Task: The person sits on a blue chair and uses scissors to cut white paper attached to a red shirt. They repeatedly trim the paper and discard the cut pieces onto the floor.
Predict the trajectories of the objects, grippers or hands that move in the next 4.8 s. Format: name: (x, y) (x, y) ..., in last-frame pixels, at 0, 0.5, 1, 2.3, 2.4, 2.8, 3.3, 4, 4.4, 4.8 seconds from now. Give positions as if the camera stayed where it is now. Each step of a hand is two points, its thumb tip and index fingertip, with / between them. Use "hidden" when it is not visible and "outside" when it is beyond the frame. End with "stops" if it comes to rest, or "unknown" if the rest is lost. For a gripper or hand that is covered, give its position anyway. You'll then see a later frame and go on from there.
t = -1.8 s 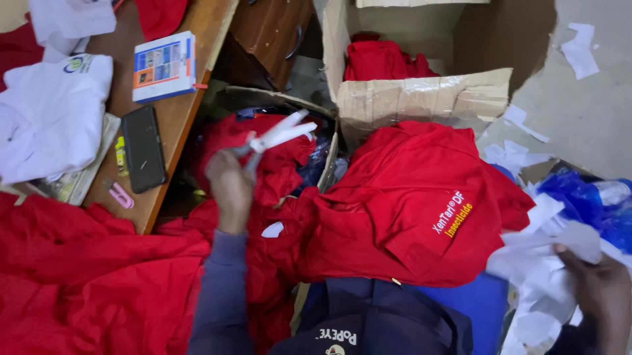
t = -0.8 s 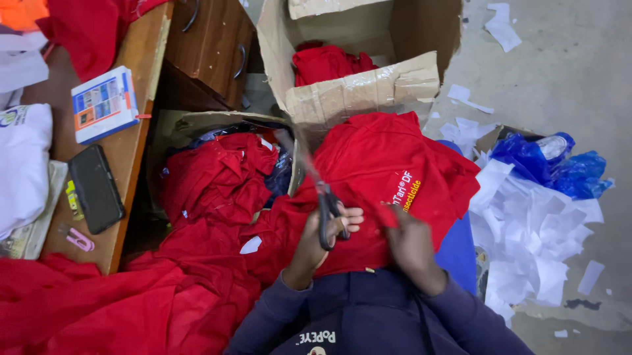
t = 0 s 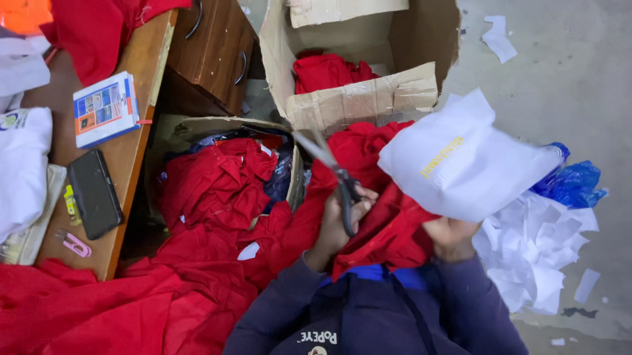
large black-handled scissors: (341, 175) (322, 167) (314, 171) (352, 158) (347, 144) (363, 110) (353, 243) (369, 242) (373, 233) (375, 224)
white backing paper sheet: (462, 160) (402, 187) (400, 189) (412, 182) (407, 187) (400, 193) (417, 164) (428, 172) (426, 179) (409, 192)
left hand: (372, 203)/(366, 192) (354, 203)/(346, 197) (360, 194)/(344, 205) (376, 200)/(372, 191) (371, 184)/(358, 161) (373, 157)/(370, 144) (352, 273)/(346, 262) (362, 278)/(353, 277) (368, 267)/(358, 263) (372, 253)/(363, 244)
right hand: (432, 198)/(399, 189) (429, 166)/(430, 149) (382, 256)/(425, 197) (417, 203)/(408, 206) (414, 210)/(408, 218) (409, 224)/(402, 231) (420, 188)/(404, 183) (421, 210)/(409, 190) (416, 215)/(401, 196) (403, 224)/(391, 209)

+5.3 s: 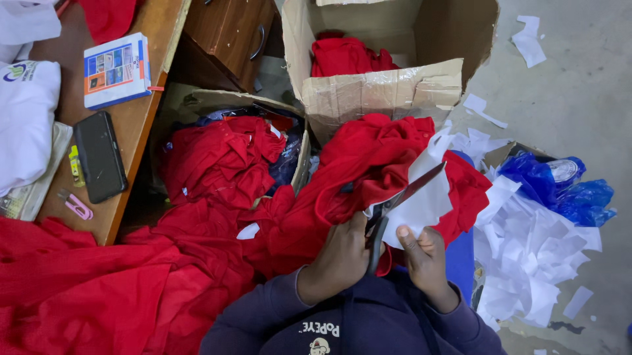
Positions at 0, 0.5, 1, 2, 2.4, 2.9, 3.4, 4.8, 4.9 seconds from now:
large black-handled scissors: (384, 209) (381, 207) (346, 232) (347, 254) (346, 254) (352, 252) (342, 261) (385, 244) (367, 244)
white backing paper sheet: (422, 195) (416, 197) (416, 254) (395, 230) (392, 235) (389, 245) (409, 261) (427, 253) (433, 251)
left hand: (378, 239)/(370, 233) (378, 244)/(371, 234) (301, 248)/(308, 245) (319, 294)/(318, 281) (322, 289)/(320, 278) (326, 281)/(318, 276) (299, 265)/(302, 266) (377, 279)/(395, 253) (357, 275)/(370, 264)
right hand: (401, 226)/(419, 259) (398, 230)/(420, 257) (498, 221)/(411, 213) (398, 241)/(391, 233) (390, 248)/(393, 259) (383, 257)/(407, 274) (397, 235)/(406, 243) (399, 256)/(384, 250) (415, 253)/(410, 248)

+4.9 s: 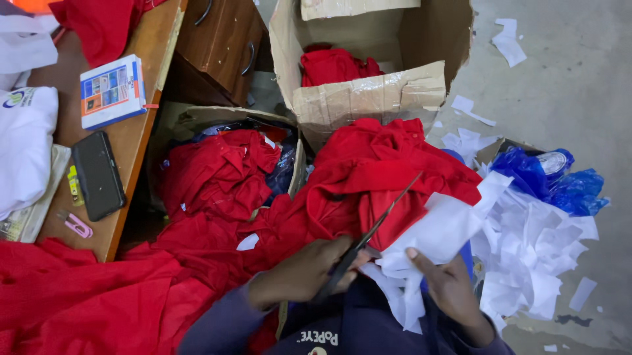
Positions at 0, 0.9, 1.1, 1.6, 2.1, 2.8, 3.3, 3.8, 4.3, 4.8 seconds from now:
large black-handled scissors: (362, 243) (344, 266) (344, 264) (358, 262) (367, 241) (370, 170) (359, 176) (370, 187) (375, 243) (339, 258)
red polo shirt with logo: (383, 182) (374, 182) (372, 181) (374, 182) (382, 182) (411, 188) (406, 187) (398, 189) (392, 182) (385, 177)
white backing paper sheet: (427, 247) (418, 250) (418, 252) (410, 263) (389, 275) hidden hidden hidden hidden hidden
left hand: (354, 274)/(367, 262) (307, 293)/(310, 287) (311, 291)/(308, 286) (328, 287)/(330, 278) (351, 274)/(348, 262) (374, 205)/(370, 186) (366, 208)/(363, 192) (376, 220)/(374, 204) (367, 281)/(368, 277) (323, 297)/(316, 289)
right hand: (409, 249)/(404, 245) (391, 261)/(381, 248) (390, 265)/(385, 248) (376, 274)/(371, 260) (368, 265)/(355, 251) (506, 241)/(532, 235) (451, 262)/(438, 240) (439, 201)/(452, 181) (420, 197)/(418, 201) (410, 180)/(411, 188)

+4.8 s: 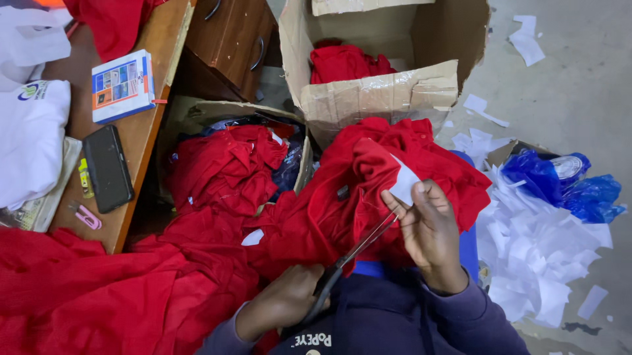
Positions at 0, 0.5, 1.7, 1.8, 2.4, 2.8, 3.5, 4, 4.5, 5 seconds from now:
large black-handled scissors: (342, 262) (362, 226) (321, 168) (256, 151) (266, 142) (357, 179) (270, 153) (288, 168) (282, 159) (259, 164)
red polo shirt with logo: (390, 187) (382, 186) (336, 173) (281, 169) (220, 172) (237, 172) stops
red polo shirt with logo: hidden hidden (416, 200) (416, 200) (388, 192) (394, 186) (388, 190) (390, 180) stops
white backing paper sheet: hidden hidden hidden hidden hidden hidden (328, 204) (349, 211) (346, 205) (412, 194)
left hand: (325, 301)/(318, 293) (351, 268)/(342, 256) (320, 176)/(309, 175) (249, 156)/(238, 155) (269, 162)/(260, 159) (372, 210)/(358, 204) (334, 214)/(331, 195) (331, 216)/(321, 202) (328, 195)/(322, 185) (325, 180)/(313, 173)
right hand: (416, 187)/(417, 196) (402, 206)/(398, 216) (515, 228)/(537, 222) (515, 212)/(518, 207) (445, 192)/(452, 197) (357, 258)/(359, 255) (385, 258)/(376, 260) (374, 236)/(375, 209) (362, 217)/(368, 197) (422, 188)/(421, 196)

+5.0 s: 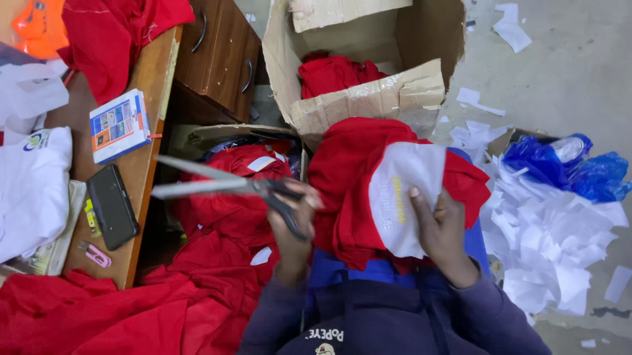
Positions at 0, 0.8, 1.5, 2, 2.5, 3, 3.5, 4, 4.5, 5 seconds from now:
large black-handled scissors: (253, 185) (305, 171) (349, 173) (348, 160) (353, 203) (341, 291) (364, 264) (374, 258) (389, 234) (376, 230)
red polo shirt with logo: (385, 189) (395, 182) (394, 189) (397, 191) (389, 187) (377, 189) (368, 189) (365, 186) (372, 185) (378, 186)
white backing paper sheet: (407, 197) (384, 220) (397, 211) (394, 220) (416, 203) (417, 197) (421, 206) (419, 218) (416, 219) (402, 228)
left hand: (319, 194)/(306, 188) (351, 200)/(341, 180) (384, 210)/(377, 200) (380, 191)/(373, 178) (368, 240)/(356, 227) (313, 334)/(314, 331) (350, 304)/(343, 299) (374, 286)/(361, 277) (386, 274)/(378, 255) (373, 269)/(369, 261)
right hand: (416, 190)/(417, 198) (397, 208)/(409, 198) (406, 236)/(399, 226) (408, 250)/(410, 261) (424, 225)/(412, 212) (425, 222)/(420, 203) (419, 236)/(410, 213) (413, 253)/(399, 239) (408, 260)/(397, 240) (409, 257)/(398, 241)

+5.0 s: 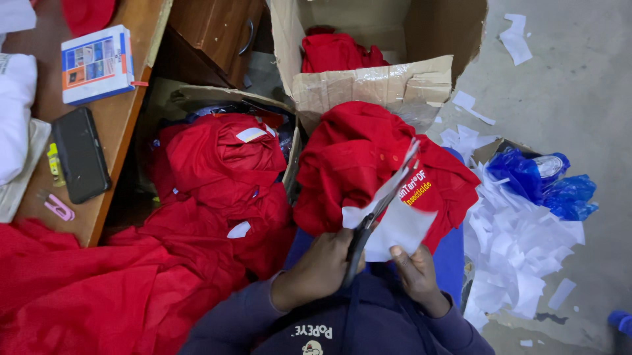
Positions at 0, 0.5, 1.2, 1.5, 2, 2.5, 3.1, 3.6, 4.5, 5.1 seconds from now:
large black-handled scissors: (370, 218) (329, 240) (336, 256) (327, 255) (343, 253) (353, 249) (338, 246) (302, 269) (341, 243) (311, 266)
white backing paper sheet: (393, 219) (385, 234) (427, 233) (424, 236) (417, 240) (405, 243) (396, 237) (414, 224) (409, 240) (410, 237)
left hand: (362, 256)/(358, 248) (278, 238)/(282, 235) (313, 279)/(302, 274) (299, 283)/(294, 274) (319, 279)/(313, 272) (317, 273)/(317, 269) (293, 240)/(300, 239) (269, 285)/(265, 291) (338, 270)/(331, 260) (282, 291)/(282, 288)
right hand: (396, 248)/(387, 231) (380, 238)/(375, 226) (412, 236)/(417, 205) (410, 242)/(414, 209) (397, 251)/(390, 232) (393, 263)/(382, 257) (386, 234)/(391, 240) (414, 219)/(411, 214) (393, 244)/(394, 216) (394, 245)/(392, 232)

